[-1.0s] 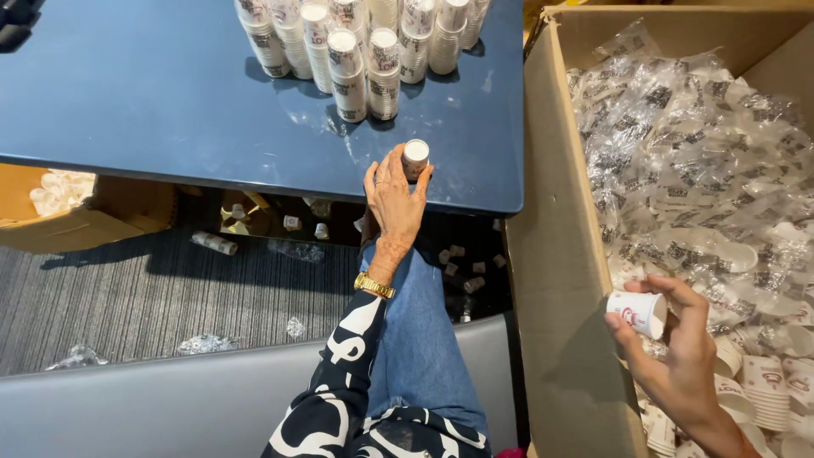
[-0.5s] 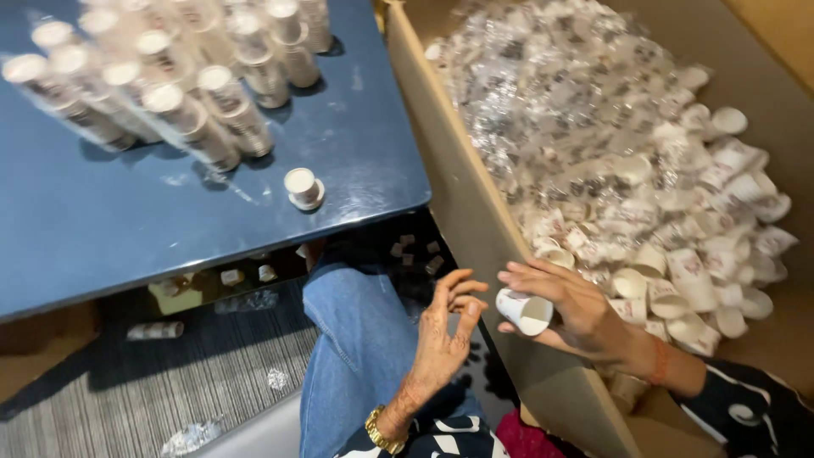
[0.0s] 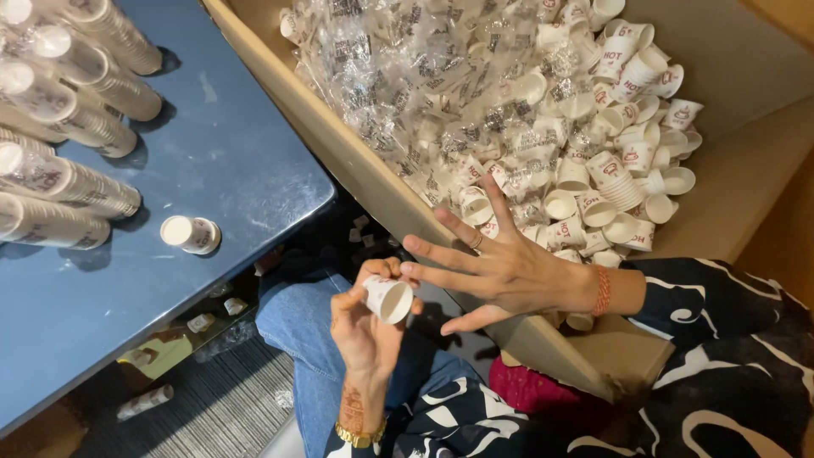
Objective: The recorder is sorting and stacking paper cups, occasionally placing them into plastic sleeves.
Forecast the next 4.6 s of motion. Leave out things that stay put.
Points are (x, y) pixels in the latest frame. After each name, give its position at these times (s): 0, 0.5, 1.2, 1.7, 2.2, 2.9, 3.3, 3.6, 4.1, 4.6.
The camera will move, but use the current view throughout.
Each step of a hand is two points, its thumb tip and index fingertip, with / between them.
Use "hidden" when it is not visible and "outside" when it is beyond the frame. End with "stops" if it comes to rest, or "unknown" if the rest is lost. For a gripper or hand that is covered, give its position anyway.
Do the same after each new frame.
white printed paper cup: (388, 298) (402, 293) (423, 285) (431, 369) (407, 390) (375, 402) (355, 368) (338, 363) (262, 346) (164, 226)
short stack of white printed paper cups: hidden hidden hidden hidden hidden hidden hidden (498, 158) (488, 140) (484, 135)
left hand: (360, 288)/(390, 267) (423, 283)/(446, 240) (458, 303)/(463, 262) (466, 340)/(462, 327) (423, 365)/(425, 364) (372, 379)/(382, 386) (362, 346)/(345, 339) (341, 346)/(330, 337) (285, 342)/(259, 330) (194, 223)/(150, 224)
right hand: (443, 330)/(409, 267) (446, 320)/(477, 281) (451, 314)/(394, 286) (436, 295)/(402, 246) (438, 287)/(407, 236) (458, 193)/(451, 159) (476, 211)/(467, 176) (496, 176)/(495, 137) (489, 163)/(481, 118) (484, 163)/(480, 129)

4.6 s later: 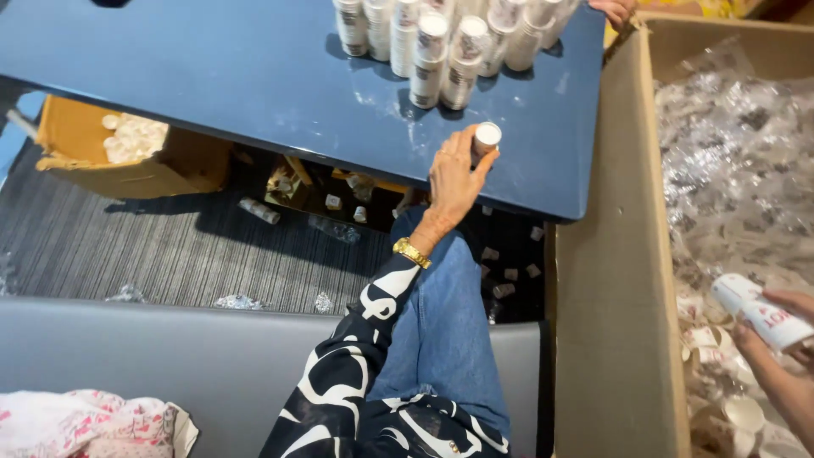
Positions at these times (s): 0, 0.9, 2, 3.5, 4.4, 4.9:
short stack of white printed paper cups: (763, 313) (491, 205) (533, 160) (508, 156) (497, 172) (517, 146)
left hand: (495, 153)/(475, 127) (471, 198)/(484, 193) (495, 148)/(475, 124) (489, 132)/(480, 103) (489, 185)/(479, 159) (493, 134)/(486, 99)
right hand: (734, 330)/(765, 305) (500, 237)/(492, 201) (526, 176)/(535, 137) (504, 174)/(512, 136) (497, 195)/(483, 157) (507, 166)/(518, 122)

